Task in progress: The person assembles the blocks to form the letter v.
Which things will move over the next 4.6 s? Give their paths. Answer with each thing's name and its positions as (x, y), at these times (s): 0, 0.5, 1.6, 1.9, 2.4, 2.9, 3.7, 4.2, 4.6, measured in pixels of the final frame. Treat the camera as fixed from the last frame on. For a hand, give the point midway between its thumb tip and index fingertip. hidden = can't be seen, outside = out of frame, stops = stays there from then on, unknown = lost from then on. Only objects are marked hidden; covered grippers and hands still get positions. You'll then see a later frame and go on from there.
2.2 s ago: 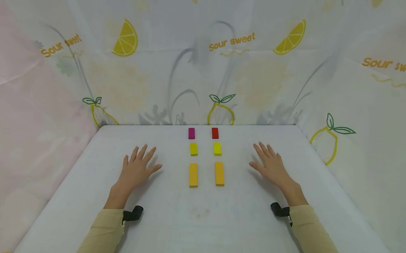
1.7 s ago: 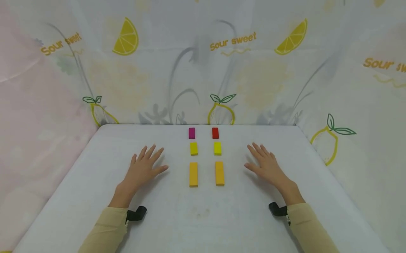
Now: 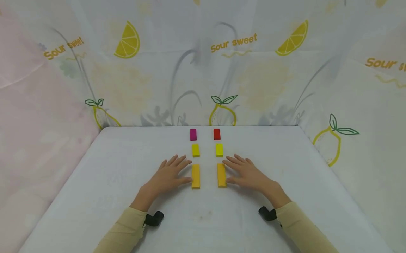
long orange block: (196, 176) (196, 176) (196, 176) (196, 176) (197, 178) (199, 178) (201, 189) stops
left hand: (188, 171) (192, 177) (194, 180) (194, 180) (195, 182) (196, 183) (199, 195) stops

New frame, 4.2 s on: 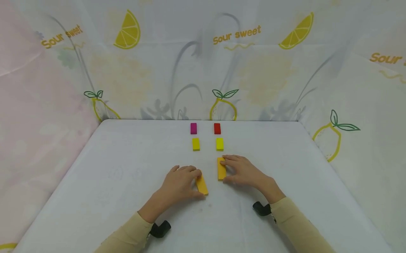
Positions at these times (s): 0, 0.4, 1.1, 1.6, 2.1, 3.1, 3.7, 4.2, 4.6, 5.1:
long orange block: (221, 169) (221, 169) (222, 169) (223, 171) (218, 176) (215, 182) stops
right hand: (218, 173) (217, 173) (217, 174) (218, 176) (213, 182) (211, 187) stops

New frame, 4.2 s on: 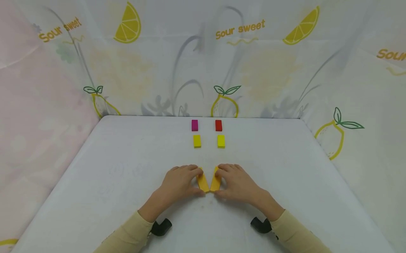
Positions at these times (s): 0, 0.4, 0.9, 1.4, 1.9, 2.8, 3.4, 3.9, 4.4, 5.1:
left hand: (199, 186) (199, 188) (201, 191) (204, 191) (207, 193) stops
right hand: (212, 186) (211, 185) (212, 183) (214, 176) (217, 163) (221, 146) (221, 142) (219, 142) stops

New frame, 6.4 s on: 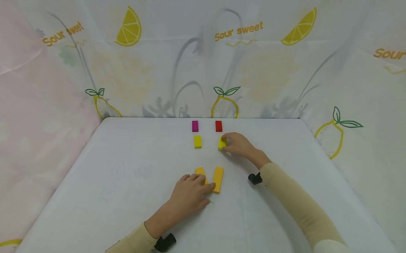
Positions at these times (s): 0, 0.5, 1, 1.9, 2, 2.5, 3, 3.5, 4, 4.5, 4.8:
short yellow block: (222, 143) (221, 148) (221, 151) (220, 156) stops
right hand: (218, 145) (217, 150) (217, 153) (216, 160) (216, 160) stops

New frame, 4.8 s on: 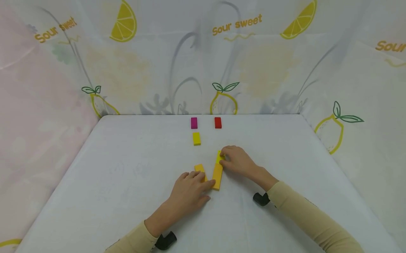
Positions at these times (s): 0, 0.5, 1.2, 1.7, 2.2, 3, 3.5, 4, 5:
right hand: (217, 160) (217, 161) (217, 160) (215, 154) (216, 144) (218, 134) (219, 128) (216, 123) (214, 121)

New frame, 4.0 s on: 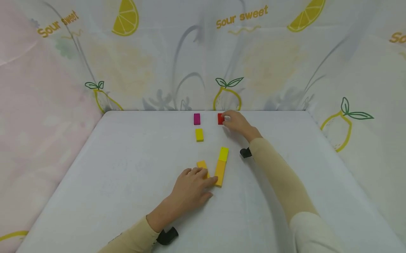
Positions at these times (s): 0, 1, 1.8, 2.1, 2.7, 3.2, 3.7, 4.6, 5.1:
short red block: (221, 119) (220, 119) (220, 119) (221, 119) (221, 121) (224, 122) (224, 126) (226, 133) (226, 137)
right hand: (220, 120) (217, 118) (218, 119) (218, 119) (219, 121) (220, 123) (221, 126) (222, 133) (222, 137)

